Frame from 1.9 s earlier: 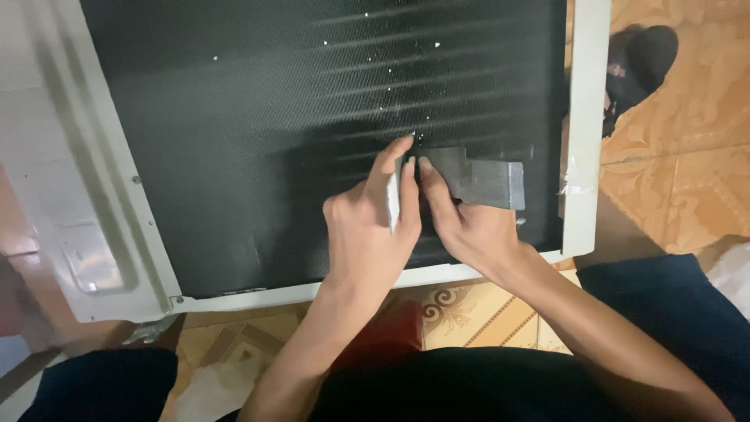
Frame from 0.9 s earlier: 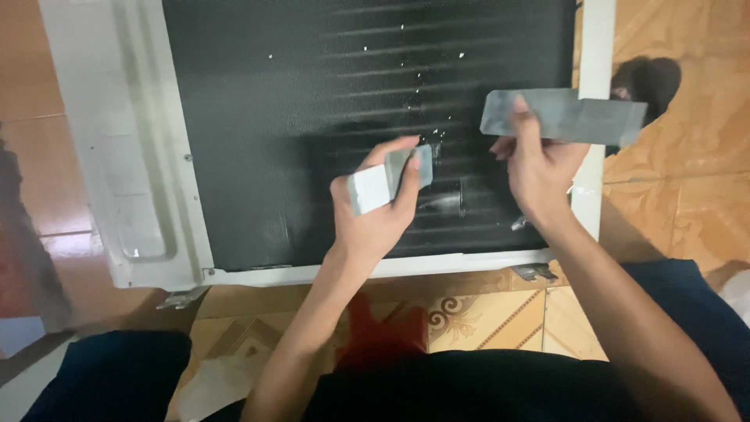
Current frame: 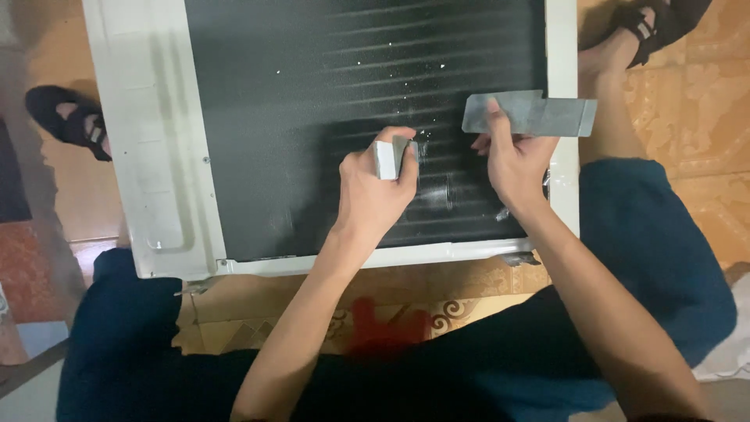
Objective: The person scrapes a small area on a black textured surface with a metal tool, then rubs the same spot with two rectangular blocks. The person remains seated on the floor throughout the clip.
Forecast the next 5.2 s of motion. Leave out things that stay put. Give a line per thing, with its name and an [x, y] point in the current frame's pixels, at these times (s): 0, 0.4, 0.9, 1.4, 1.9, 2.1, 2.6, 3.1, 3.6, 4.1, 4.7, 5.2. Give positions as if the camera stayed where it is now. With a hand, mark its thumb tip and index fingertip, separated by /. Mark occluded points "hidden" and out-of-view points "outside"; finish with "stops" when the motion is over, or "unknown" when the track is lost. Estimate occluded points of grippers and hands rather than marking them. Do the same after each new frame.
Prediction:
gray stepped metal plate: [529, 115] [497, 127] [477, 128] [454, 123] [446, 125] [455, 123] [449, 129] [454, 141] [474, 149] [472, 164] [474, 172] [468, 183]
right hand: [495, 102]/[483, 126] [461, 119]/[457, 147] [446, 114]/[438, 149] [428, 107]/[446, 152] [427, 116]/[445, 158] [428, 126]/[424, 131] [430, 126]/[441, 164] [431, 135]/[432, 175] [440, 139]/[433, 174] [437, 163]/[443, 193] [437, 171]/[437, 200] [435, 175]/[443, 204]

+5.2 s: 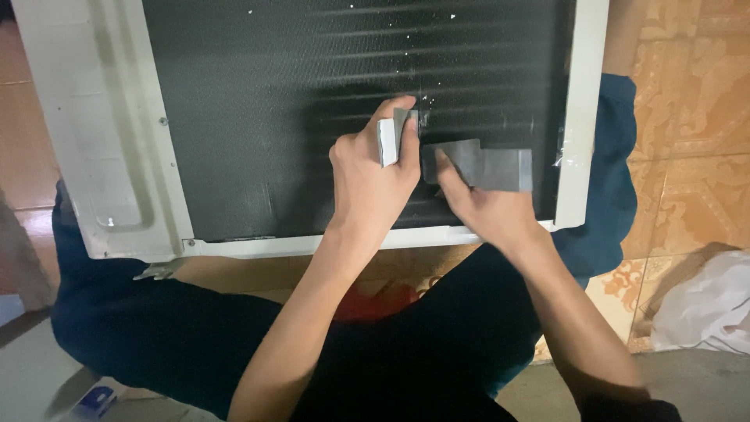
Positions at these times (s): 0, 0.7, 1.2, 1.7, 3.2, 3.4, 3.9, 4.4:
gray stepped metal plate: [477, 165] [476, 161] [451, 151] [456, 142] [466, 138] [469, 135] [509, 127] [501, 133]
right hand: [440, 155]/[447, 188] [442, 150]/[448, 189] [427, 127]/[443, 179] [427, 121]/[442, 172] [432, 123]/[434, 158] [432, 125]/[427, 155] [466, 113]/[452, 146] [458, 111]/[448, 147]

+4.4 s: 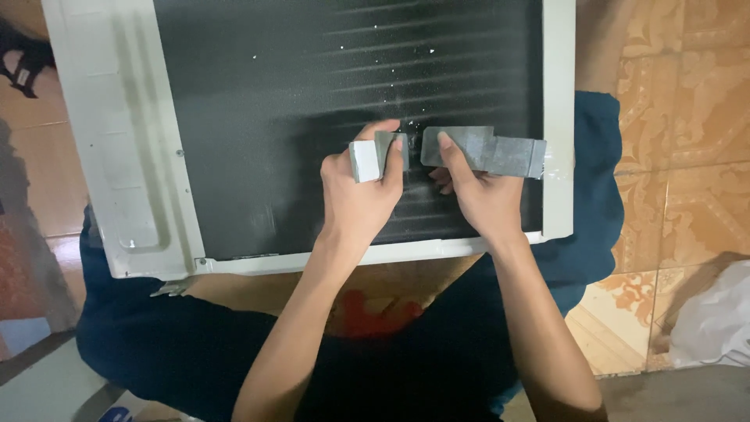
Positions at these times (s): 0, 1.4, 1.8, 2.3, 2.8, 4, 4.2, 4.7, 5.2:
bent metal plate with white end: [376, 157] [379, 163] [381, 161] [381, 164] [380, 161] [389, 161] [402, 161] [205, 236] [206, 262]
gray stepped metal plate: [484, 151] [449, 123] [436, 127] [458, 131] [458, 147] [526, 146] [521, 146] [303, 417] outside
left hand: [398, 145]/[397, 123] [395, 145]/[394, 126] [395, 145]/[394, 126] [398, 144]/[399, 124] [397, 144]/[397, 127] [400, 145]/[405, 125] [407, 145]/[411, 125] [242, 202]/[226, 185] [236, 229]/[225, 214]
right hand: [443, 133]/[437, 165] [411, 106]/[422, 145] [411, 114]/[425, 159] [423, 123]/[422, 159] [427, 139]/[422, 154] [489, 128]/[477, 154] [484, 126]/[473, 150] [362, 404]/[339, 395] outside

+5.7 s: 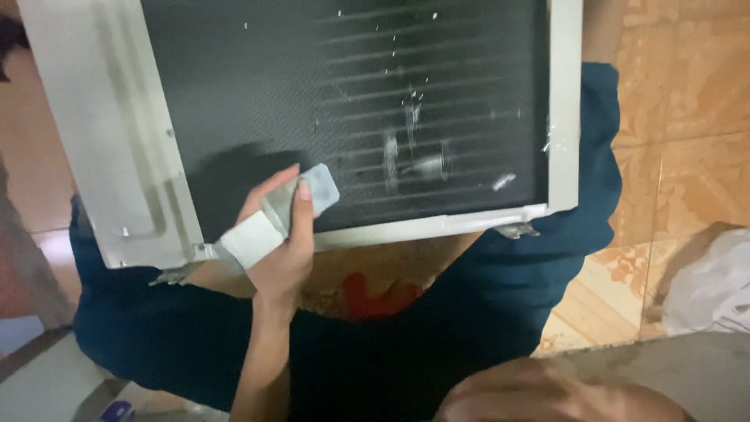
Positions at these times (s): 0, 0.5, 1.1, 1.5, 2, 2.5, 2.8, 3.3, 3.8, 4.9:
bent metal plate with white end: [275, 218] [375, 122] [384, 117] [386, 112] [396, 119] stops
gray stepped metal plate: [447, 353] [558, 326] [573, 223] [542, 134] [519, 132] [481, 80] [479, 78] [478, 79] [477, 79] [480, 99]
left hand: [307, 189]/[298, 173] [405, 105]/[403, 82] [407, 106]/[409, 80] [404, 104]/[409, 82] [412, 101]/[419, 83] [411, 101]/[417, 83] [409, 102]/[414, 83] [407, 104]/[412, 86] [407, 105]/[411, 87] [415, 104]/[416, 84]
right hand: [485, 345]/[477, 340] [505, 298]/[543, 275] [524, 204]/[549, 173] [494, 124]/[515, 86] [472, 126]/[488, 96] [445, 73]/[448, 53] [444, 70]/[447, 52] [442, 70]/[447, 49] [441, 70]/[444, 49] [450, 93]/[451, 115]

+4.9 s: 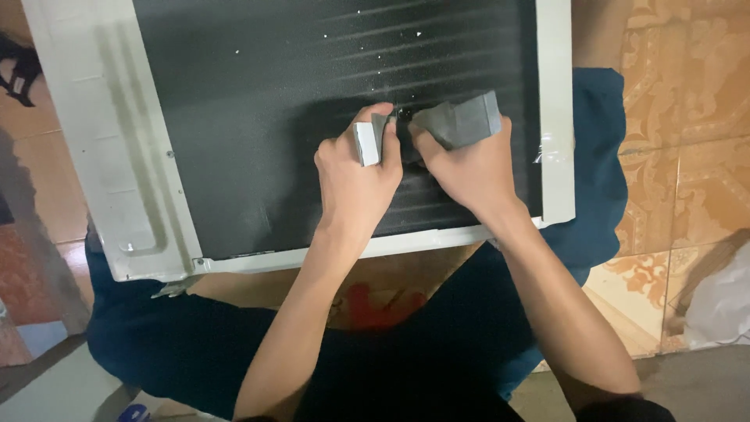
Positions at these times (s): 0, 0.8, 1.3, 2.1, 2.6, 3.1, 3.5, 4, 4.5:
gray stepped metal plate: [455, 122] [455, 152] [451, 138] [443, 137] [462, 136] [453, 131] stops
right hand: [425, 117]/[427, 138] [415, 145]/[420, 137] [418, 131]/[419, 143] [408, 121]/[413, 153] [429, 128]/[425, 127] [418, 122]/[415, 131] [418, 116]/[416, 134] stops

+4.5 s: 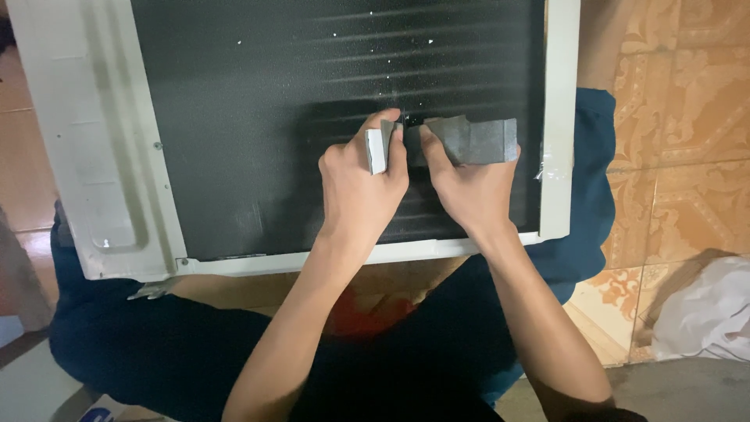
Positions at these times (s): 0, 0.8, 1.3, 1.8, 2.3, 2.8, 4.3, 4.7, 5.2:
gray stepped metal plate: [464, 141] [460, 138] [453, 134] [459, 132] [460, 137] [480, 131] [499, 126] [486, 131] [473, 134]
left hand: [396, 133]/[395, 112] [396, 134]/[397, 115] [398, 134]/[399, 113] [399, 132]/[398, 113] [405, 130]/[406, 109] [402, 130]/[403, 111] [392, 117]/[396, 94] [398, 116]/[401, 93] [398, 122]/[403, 106]
right hand: [429, 125]/[428, 141] [428, 124]/[426, 145] [428, 123]/[424, 130] [431, 124]/[434, 121] [432, 125]/[430, 147] [453, 116]/[444, 149] [468, 104]/[453, 124] [450, 110]/[442, 133] [446, 117]/[439, 147]

